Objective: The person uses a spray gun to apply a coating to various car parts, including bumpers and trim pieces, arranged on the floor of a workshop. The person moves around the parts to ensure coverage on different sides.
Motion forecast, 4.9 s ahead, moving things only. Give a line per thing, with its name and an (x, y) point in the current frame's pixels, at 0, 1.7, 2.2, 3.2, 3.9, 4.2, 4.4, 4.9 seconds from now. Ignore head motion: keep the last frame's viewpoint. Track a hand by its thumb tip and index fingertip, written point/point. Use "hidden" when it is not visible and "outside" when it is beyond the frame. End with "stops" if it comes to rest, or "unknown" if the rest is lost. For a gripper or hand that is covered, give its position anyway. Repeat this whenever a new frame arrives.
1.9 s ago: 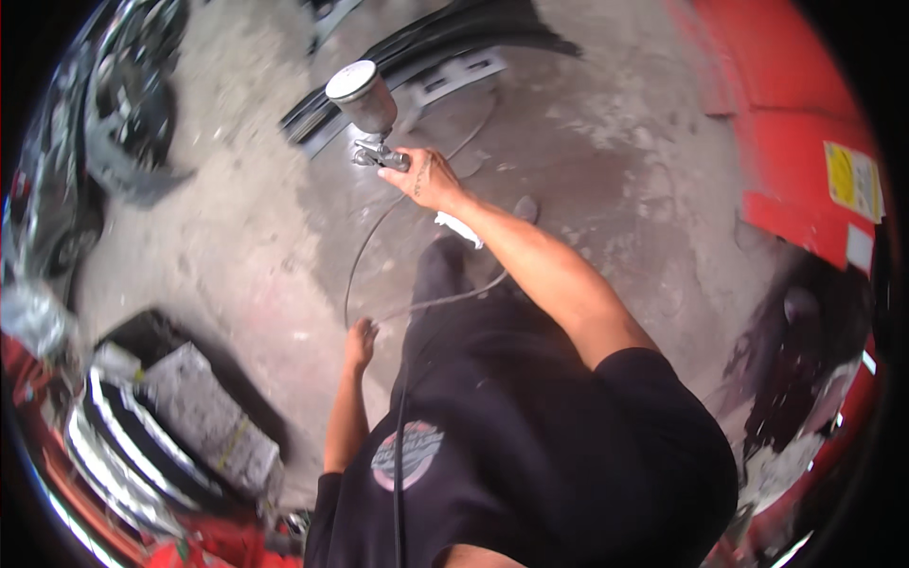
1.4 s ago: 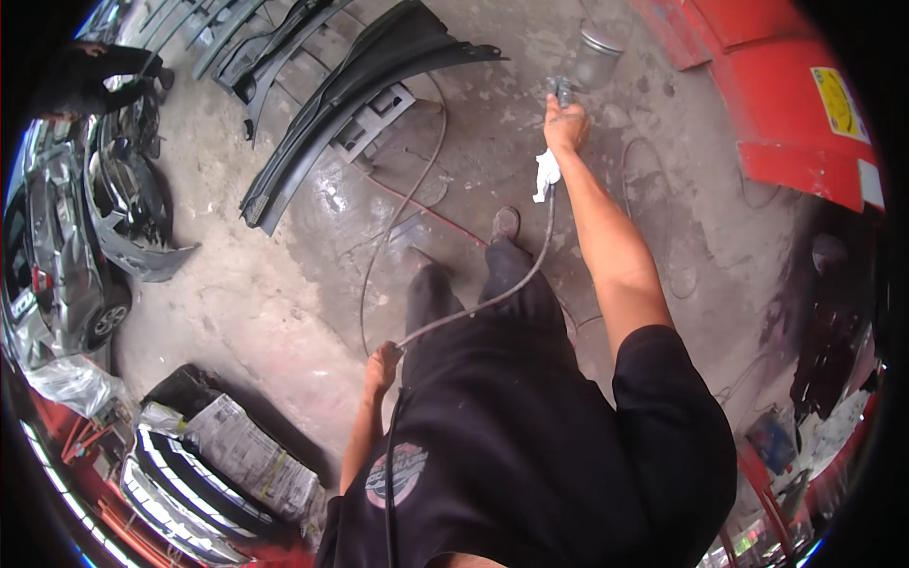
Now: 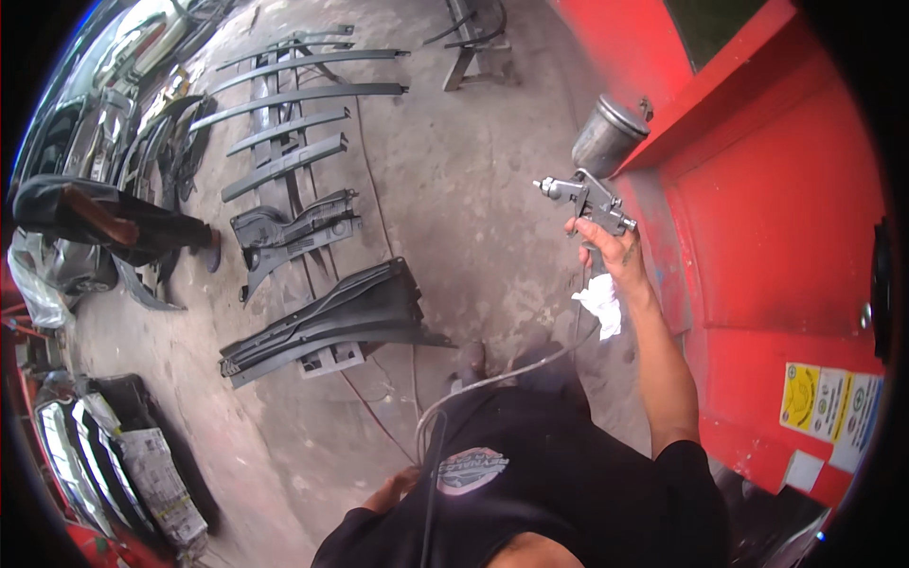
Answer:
metal spray gun with cup: (596, 182) (516, 6) (471, 12) outside outside outside outside outside
long grey air hose: (483, 382) (512, 69) (491, 68) (511, 42) (495, 15) (472, 4) outside outside
left hand: (423, 467)/(426, 469) (522, 142)/(530, 154) (532, 138)/(539, 156) (509, 121)/(513, 133) (553, 179)/(544, 194) (531, 159)/(533, 168) (517, 148)/(521, 150) (486, 66)/(488, 68)
right hand: (582, 222)/(574, 221) (515, 15)/(520, 20) (478, 16)/(476, 20) outside outside outside outside outside

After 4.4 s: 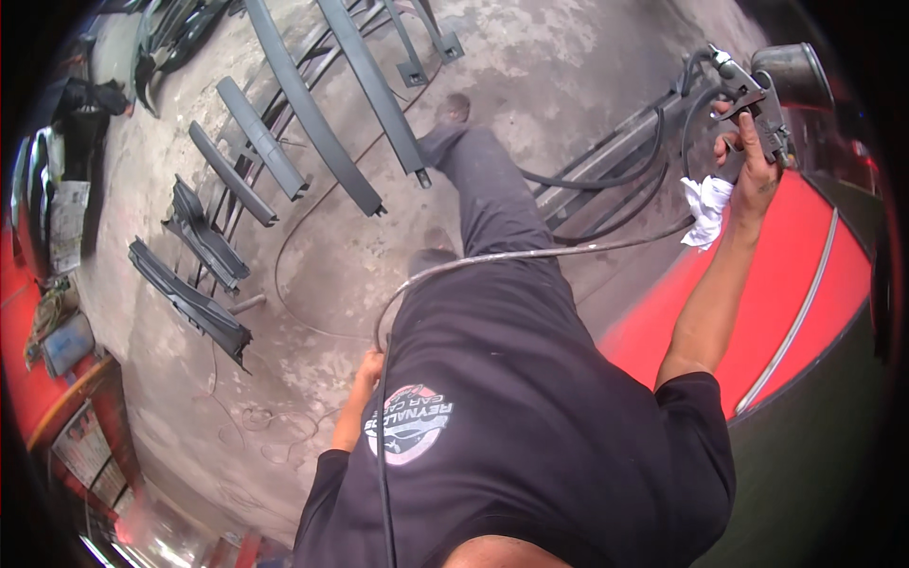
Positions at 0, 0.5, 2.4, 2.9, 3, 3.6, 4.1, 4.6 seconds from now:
metal spray gun with cup: (760, 97) outside hidden hidden hidden hidden outside outside
long grey air hose: (497, 257) (553, 107) hidden outside hidden hidden outside outside
left hand: (389, 351)/(392, 353) (454, 294)/(458, 293) outside outside outside outside unknown
right hand: (745, 112)/(735, 103) outside unknown

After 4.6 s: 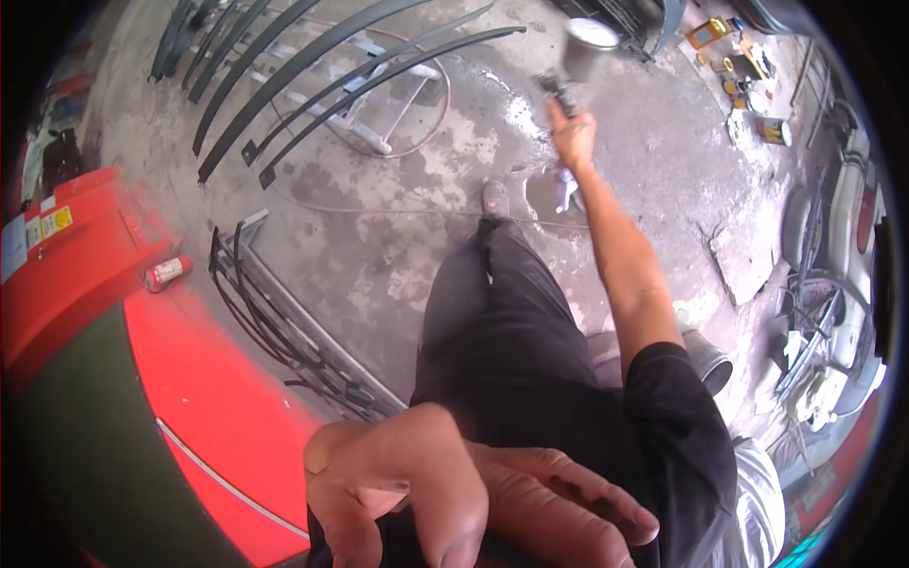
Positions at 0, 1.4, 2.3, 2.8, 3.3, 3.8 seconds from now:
metal spray gun with cup: (572, 74) (333, 122) (421, 55) (231, 176) (211, 191) (234, 183)
long grey air hose: (454, 213) (310, 221) (323, 232) (241, 247) (228, 260) (236, 258)
left hand: outside/(481, 555) (326, 322)/(328, 317) (321, 348)/(327, 345) (297, 360)/(302, 355) (294, 371)/(301, 370) (283, 362)/(289, 359)
right hand: (549, 103)/(559, 112) (330, 163)/(345, 151) (400, 92)/(420, 96) (235, 208)/(246, 200) (216, 218)/(226, 210) (235, 211)/(247, 207)

